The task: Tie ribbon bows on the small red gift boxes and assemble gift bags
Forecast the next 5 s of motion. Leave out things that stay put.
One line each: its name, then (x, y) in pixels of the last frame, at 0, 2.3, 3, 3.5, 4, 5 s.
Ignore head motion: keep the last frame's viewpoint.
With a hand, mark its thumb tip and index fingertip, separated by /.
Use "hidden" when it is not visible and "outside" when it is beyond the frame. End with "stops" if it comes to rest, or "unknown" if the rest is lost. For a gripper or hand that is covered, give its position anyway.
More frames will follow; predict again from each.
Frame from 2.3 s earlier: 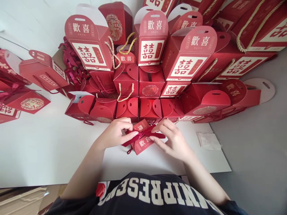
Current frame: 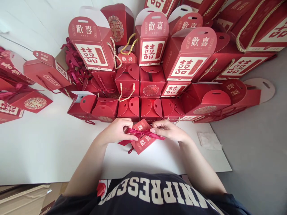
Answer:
small red gift box with ribbon bow and dark red cord: (141, 137) outside stops
small red gift box with gold rope handle: (92, 47) (92, 47) (128, 108) (152, 148) (150, 140) (152, 136)
left hand: (139, 139)/(125, 132) (67, 90)/(31, 66) unknown
right hand: (151, 131)/(160, 135) (160, 138)/(156, 132) (171, 135)/(167, 129) (175, 135)/(169, 130) (150, 155)/(150, 145) (161, 140)/(156, 139)

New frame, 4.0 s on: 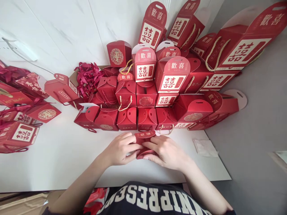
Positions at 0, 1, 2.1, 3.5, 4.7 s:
small red gift box with gold rope handle: (145, 145) (146, 141) (147, 137) (146, 139) (146, 142)
left hand: (137, 150)/(142, 150) (130, 149)/(135, 145) (142, 155)/(146, 143) unknown
right hand: (144, 158)/(145, 150) (154, 144)/(150, 144) (157, 146)/(150, 125) (159, 141)/(154, 135) (158, 132)/(157, 128)

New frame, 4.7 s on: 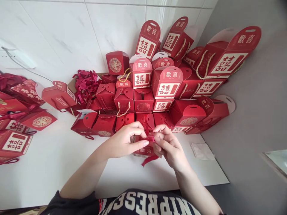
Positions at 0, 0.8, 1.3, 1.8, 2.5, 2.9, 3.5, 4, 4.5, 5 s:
small red gift box with gold rope handle: (145, 147) (145, 147) (145, 147) (146, 148) (141, 161) stops
crimson satin ribbon: (150, 140) (151, 152) (155, 146) (166, 147) (166, 160) (166, 159) (164, 159) (164, 158) (165, 157) (152, 158)
left hand: (148, 143)/(145, 144) (132, 162)/(135, 170) (138, 149)/(137, 162) (142, 150)/(140, 143) (139, 152)/(143, 157) (143, 156)/(147, 160) (143, 159)/(147, 158) (144, 157)/(147, 158) (144, 157)/(147, 158) (140, 146)/(141, 151)
right hand: (156, 137)/(156, 133) (173, 142)/(176, 136) (175, 146)/(175, 140) (162, 139)/(159, 143) (159, 162)/(167, 176) (157, 160)/(165, 174) (153, 161)/(159, 176) (155, 158)/(159, 173) (154, 159)/(159, 176) (154, 155)/(155, 164)

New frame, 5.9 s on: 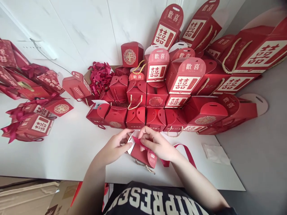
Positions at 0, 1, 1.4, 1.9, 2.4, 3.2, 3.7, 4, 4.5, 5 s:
small red gift box with gold rope handle: (143, 152) (145, 150) (145, 150) (147, 148) (149, 142) stops
crimson satin ribbon: (150, 149) (136, 141) (145, 146) (154, 146) (149, 138) (150, 138) (146, 105) (143, 108) (143, 106) (145, 107)
left hand: (133, 142)/(136, 132) (113, 130)/(111, 138) (129, 139)/(131, 135) (143, 143)/(133, 143) (133, 135)/(125, 141) (128, 130)/(131, 137) (143, 107)/(140, 99) (145, 105)/(143, 101) (143, 101)/(143, 103) (147, 103)/(147, 104)
right hand: (140, 140)/(141, 141) (159, 135)/(158, 136) (163, 151)/(161, 148) (156, 147)/(160, 145) (163, 137)/(164, 136) (169, 117)/(175, 114) (156, 101)/(163, 91) (147, 106)/(153, 82) (148, 104)/(148, 96) (151, 101)/(150, 105)

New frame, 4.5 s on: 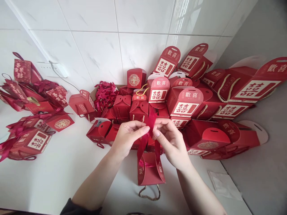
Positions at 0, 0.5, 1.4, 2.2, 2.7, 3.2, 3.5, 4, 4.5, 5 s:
crimson satin ribbon: (149, 133) (151, 134) (153, 134) (158, 138) (172, 151) (173, 145) (172, 142) (167, 143) (153, 150) (160, 151)
left hand: (149, 128)/(149, 128) (153, 130)/(153, 130) (155, 131)/(154, 132) (155, 144)/(157, 133) (154, 191)/(166, 168) (157, 175)/(160, 159) (154, 172)/(155, 167) (157, 169)/(158, 168) (157, 169)/(155, 169) (157, 171)/(156, 170)
right hand: (155, 132)/(154, 124) (158, 129)/(156, 131) (158, 129)/(157, 132) (162, 133)/(163, 136) (178, 146)/(179, 152) (183, 139)/(184, 145) (180, 137)/(182, 143) (171, 133)/(173, 138) (164, 162)/(161, 163) (167, 151)/(164, 153)

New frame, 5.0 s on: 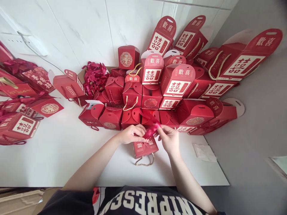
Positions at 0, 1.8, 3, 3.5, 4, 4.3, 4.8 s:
crimson satin ribbon: (151, 127) (141, 137) (134, 144) (148, 149) stops
left hand: (147, 143)/(147, 144) (147, 143)/(143, 144) (142, 143)/(144, 143) (141, 139)/(141, 142) (141, 141)/(140, 143) stops
right hand: (157, 127)/(154, 129) (140, 132)/(139, 135) (146, 153)/(145, 154) (148, 139)/(143, 139) (147, 141)/(143, 138) (150, 138)/(145, 133) (148, 140)/(148, 139)

